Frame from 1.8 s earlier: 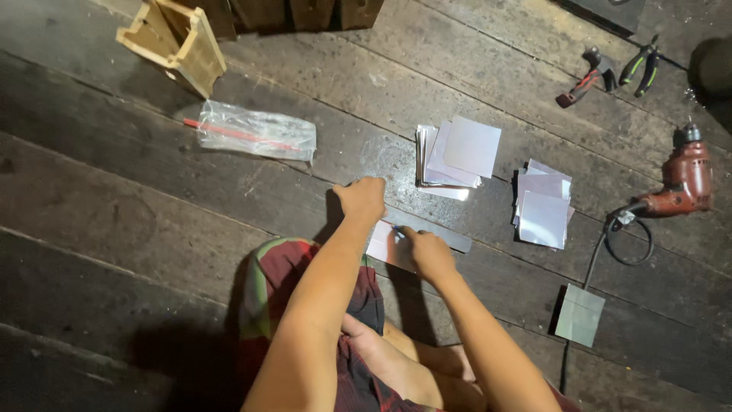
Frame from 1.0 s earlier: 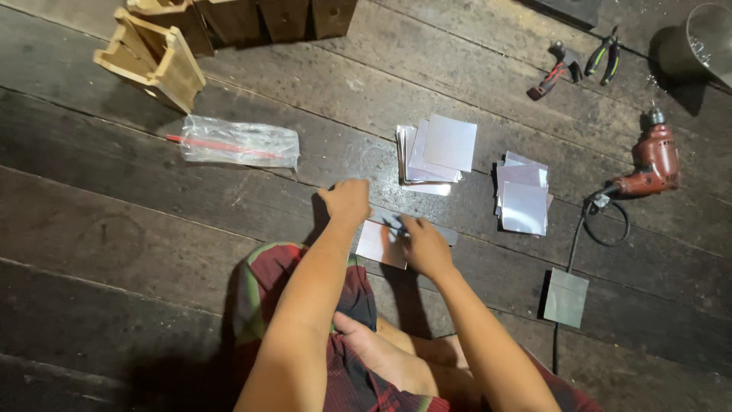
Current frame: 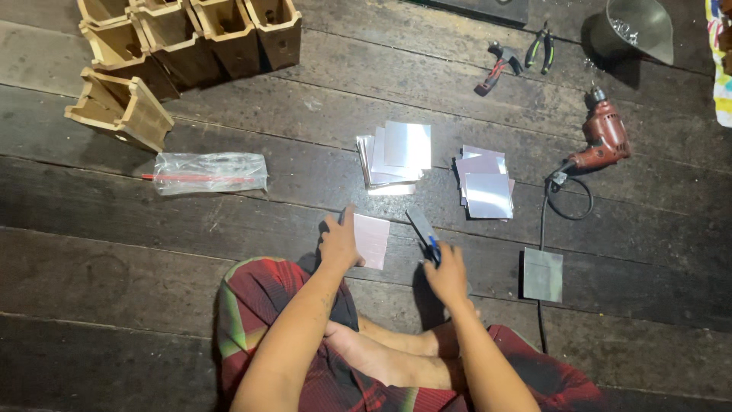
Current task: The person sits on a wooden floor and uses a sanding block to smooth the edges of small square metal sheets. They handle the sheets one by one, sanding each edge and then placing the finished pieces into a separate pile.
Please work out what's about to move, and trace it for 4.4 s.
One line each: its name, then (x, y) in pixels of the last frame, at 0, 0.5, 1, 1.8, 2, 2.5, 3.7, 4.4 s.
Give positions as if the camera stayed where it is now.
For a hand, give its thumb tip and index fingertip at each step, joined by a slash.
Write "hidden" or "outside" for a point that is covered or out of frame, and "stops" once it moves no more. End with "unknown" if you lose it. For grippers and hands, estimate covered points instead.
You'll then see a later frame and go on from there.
flat gray metal ruler: (429, 238) (442, 251) (442, 251) (447, 243) (474, 229) (444, 231) (405, 225) (362, 224)
blue utility knife: (435, 250) (432, 264) (589, 303) (460, 261) (484, 252) (458, 253) (425, 243) (387, 228)
square metal sheet: (367, 240) (402, 256) (544, 279) stops
square metal sheet: (407, 145) (407, 145) (407, 143) (400, 121) (391, 155) (365, 249) (364, 240) (364, 242)
square metal sheet: hidden hidden hidden (396, 151) (389, 100) (365, 134) stops
left hand: (363, 266)/(351, 207) (407, 259)/(390, 225) (426, 176)/(404, 149) (384, 112)/(373, 111) (367, 98)/(366, 98) (340, 251)/(351, 226) (354, 241)/(341, 217) (354, 243)/(343, 219)
right hand: (427, 263)/(438, 243) (415, 269)/(428, 251) (561, 301)/(592, 305) (448, 273)/(457, 258) (468, 261)/(479, 249) (443, 262)/(455, 247) (416, 254)/(424, 236) (394, 241)/(387, 224)

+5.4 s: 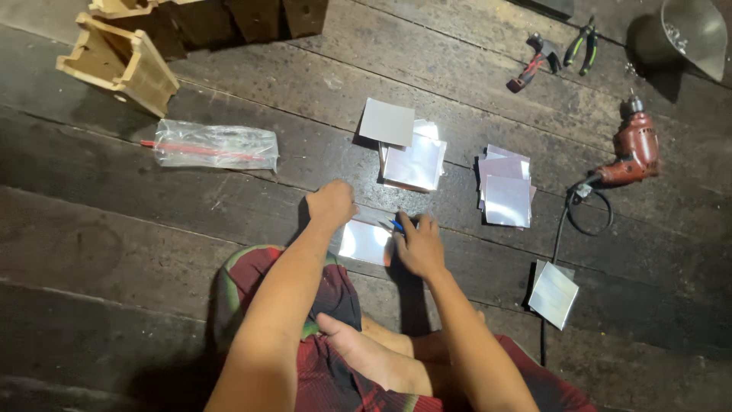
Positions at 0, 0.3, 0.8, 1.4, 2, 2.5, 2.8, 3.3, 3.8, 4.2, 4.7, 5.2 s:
flat gray metal ruler: (375, 217) (385, 222) (384, 219) (385, 220) (387, 220) (381, 220) (382, 211) (450, 241) (421, 229) (410, 223) (381, 219) (380, 218)
blue utility knife: (396, 225) (367, 226) (361, 225) (364, 227) (360, 225) (412, 237) (414, 232) (468, 269) (445, 255) (433, 246) (401, 227) (397, 227)
square metal sheet: (367, 239) (359, 239) (355, 239) (356, 239) (356, 239) (367, 241) (368, 238) (384, 243) (373, 241) (373, 235) (374, 241) (374, 241)
left hand: (351, 206)/(348, 202) (352, 208)/(347, 196) (351, 209)/(345, 196) (353, 211)/(346, 196) (351, 209)/(344, 193) (352, 210)/(347, 196) (356, 207)/(341, 186) (371, 260)/(362, 225) (370, 270)/(375, 230) (362, 264)/(371, 228) (368, 242)/(367, 237) (365, 246)/(369, 237)
right hand: (398, 236)/(401, 216) (379, 247)/(366, 222) (371, 241)/(359, 228) (377, 241)/(360, 226) (372, 243)/(360, 225) (414, 246)/(413, 226) (417, 245)/(418, 223) (452, 274)/(467, 261) (432, 263)/(445, 246) (423, 256)/(431, 235) (404, 240)/(398, 223) (402, 235)/(397, 221)

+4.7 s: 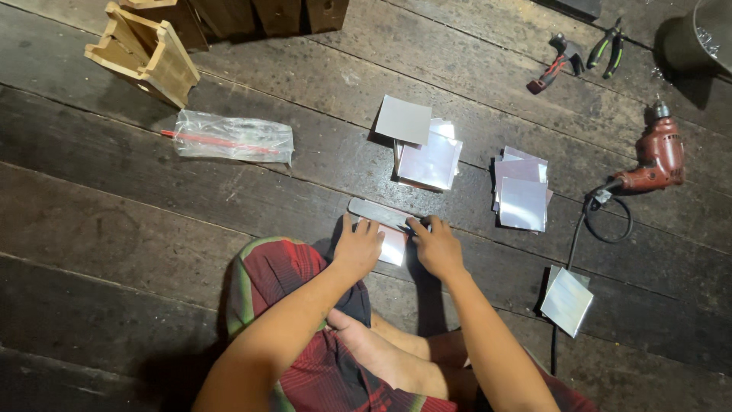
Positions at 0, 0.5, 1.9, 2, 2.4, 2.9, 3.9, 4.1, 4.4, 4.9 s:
flat gray metal ruler: (393, 217) (392, 216) (401, 220) (400, 220) (400, 219) (403, 219) (463, 241) (487, 248) (479, 241) (452, 235)
blue utility knife: (413, 227) (409, 225) (373, 221) (382, 226) (375, 223) (377, 223) (487, 256) (512, 274) (501, 268) (476, 260)
square metal sheet: (385, 239) (385, 239) (367, 237) (371, 238) (370, 239) (371, 238) (387, 235) (390, 240) (390, 241) (393, 253)
left hand: (379, 240)/(378, 234) (376, 244)/(380, 235) (375, 214)/(366, 187) (375, 214)/(366, 188) (376, 214)/(365, 190) (375, 211)/(366, 190) (372, 244)/(383, 220) (377, 258)/(382, 230) (378, 281)/(399, 237) (378, 291)/(387, 239)
right hand: (415, 239)/(410, 222) (414, 234)/(409, 220) (388, 242)/(374, 227) (399, 240)/(384, 228) (395, 233)/(380, 224) (392, 233)/(378, 223) (468, 269)/(482, 251) (493, 284)/(502, 281) (480, 277)/(493, 263) (456, 270)/(471, 255)

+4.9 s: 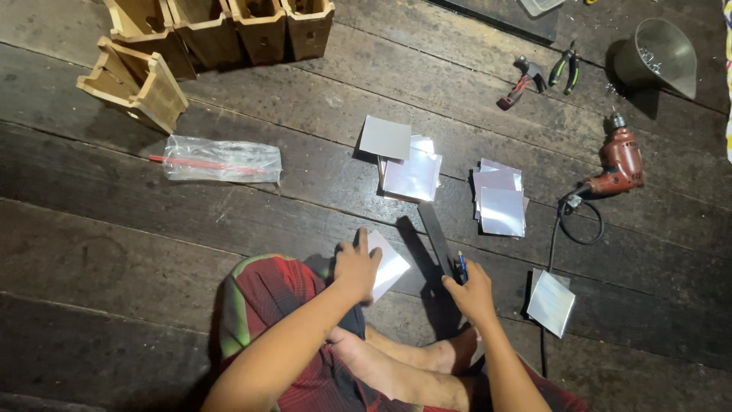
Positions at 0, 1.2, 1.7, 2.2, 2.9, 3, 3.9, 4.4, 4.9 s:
flat gray metal ruler: (438, 244) (389, 233) (378, 227) (379, 228) (386, 231) (387, 231) (387, 231) (383, 229) (465, 242)
blue utility knife: (462, 267) (407, 244) (396, 234) (398, 235) (364, 238) (374, 241) (393, 251) (403, 230) (479, 272)
square metal sheet: (382, 264) (381, 251) (377, 250) (370, 250) (357, 251) (361, 250) (369, 251) (371, 250) (378, 254)
left hand: (370, 302)/(376, 251) (372, 265)/(367, 238) (374, 264)/(362, 228) (357, 223)/(359, 212) (356, 225)/(354, 207) (358, 225)/(354, 207) (356, 223)/(354, 204) (360, 223)/(358, 210) (372, 279)/(372, 242)
right hand: (444, 278)/(457, 262) (412, 255)/(407, 238) (403, 244)/(398, 227) (402, 248)/(399, 226) (375, 250)/(362, 240) (380, 257)/(373, 244) (406, 262)/(397, 248) (417, 247)/(409, 229) (462, 276)/(475, 272)

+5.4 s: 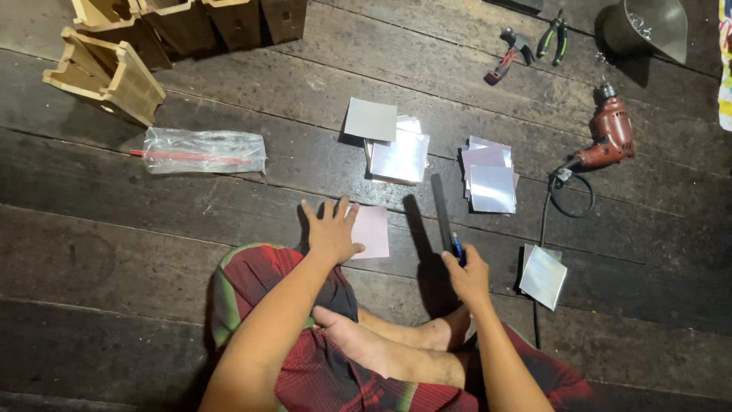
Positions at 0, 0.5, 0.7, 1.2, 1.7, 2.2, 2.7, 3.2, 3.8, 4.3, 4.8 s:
flat gray metal ruler: (443, 219) (398, 207) (383, 208) (367, 211) (361, 210) (357, 217) (359, 217) (359, 209) (362, 208) (372, 212) (372, 212)
blue utility knife: (459, 248) (420, 230) (402, 224) (379, 222) (376, 219) (374, 218) (374, 214) (373, 216) (374, 214) (357, 221) (348, 217)
square metal sheet: (365, 232) (363, 232) (361, 230) (360, 234) (358, 230) (357, 231) (359, 230) (360, 229) (353, 232) (345, 231) (343, 232)
left hand: (363, 247)/(355, 209) (356, 245)/(357, 208) (354, 244)/(352, 217) (352, 245)/(346, 220) (350, 239)/(336, 197) (350, 241)/(335, 206) (352, 244)/(340, 203) (352, 244)/(340, 200) (338, 211)/(335, 206) (333, 201)/(334, 195) (336, 204)/(333, 186)
right hand: (445, 253)/(456, 249) (407, 237)/(420, 223) (398, 237)/(406, 221) (385, 233)/(379, 219) (384, 233)/(378, 216) (380, 236)/(377, 214) (376, 232)/(377, 211) (376, 223)/(374, 209) (377, 224)/(374, 207) (366, 239)/(355, 218) (366, 230)/(353, 220)

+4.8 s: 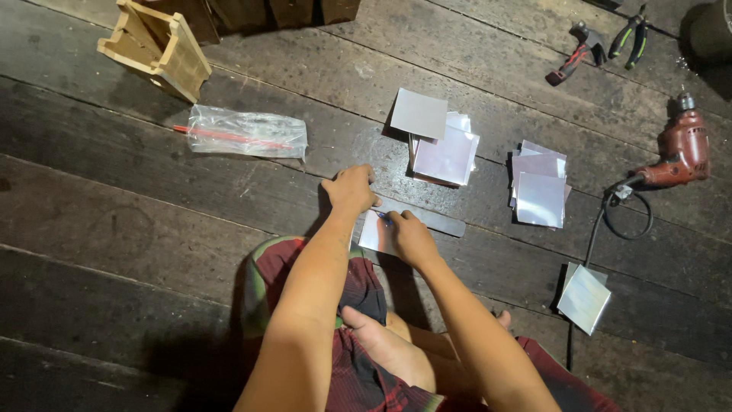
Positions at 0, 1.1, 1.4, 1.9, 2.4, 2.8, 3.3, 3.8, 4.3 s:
flat gray metal ruler: (411, 214) (412, 215) (414, 215) (464, 229) (474, 236) (474, 236) (474, 236) (479, 242) (480, 228)
blue utility knife: (384, 216) (443, 242) (442, 221) (488, 256) (475, 271) (483, 267) (491, 263) (499, 259) (497, 258)
square metal sheet: (379, 231) (390, 232) (398, 235) (399, 233) (445, 258) (540, 289) (584, 303) stops
square metal sheet: (419, 114) (419, 114) (419, 114) (419, 114) (419, 114) (419, 114) (419, 114) (415, 114) (385, 222)
left hand: (374, 202)/(372, 183) (373, 201)/(372, 183) (391, 214)/(371, 188) (399, 257)/(378, 193) (440, 254)/(433, 223) (482, 281)/(471, 247) (449, 182)/(447, 155) (409, 124)/(392, 112) (375, 234)/(376, 204)
right hand: (402, 231)/(388, 220) (453, 252)/(452, 245) (441, 235)/(442, 215) (477, 266)/(494, 252) (463, 275)/(475, 251) (563, 299)/(580, 294) (524, 267)/(548, 254) (488, 272)/(500, 267) (479, 264)/(493, 263)

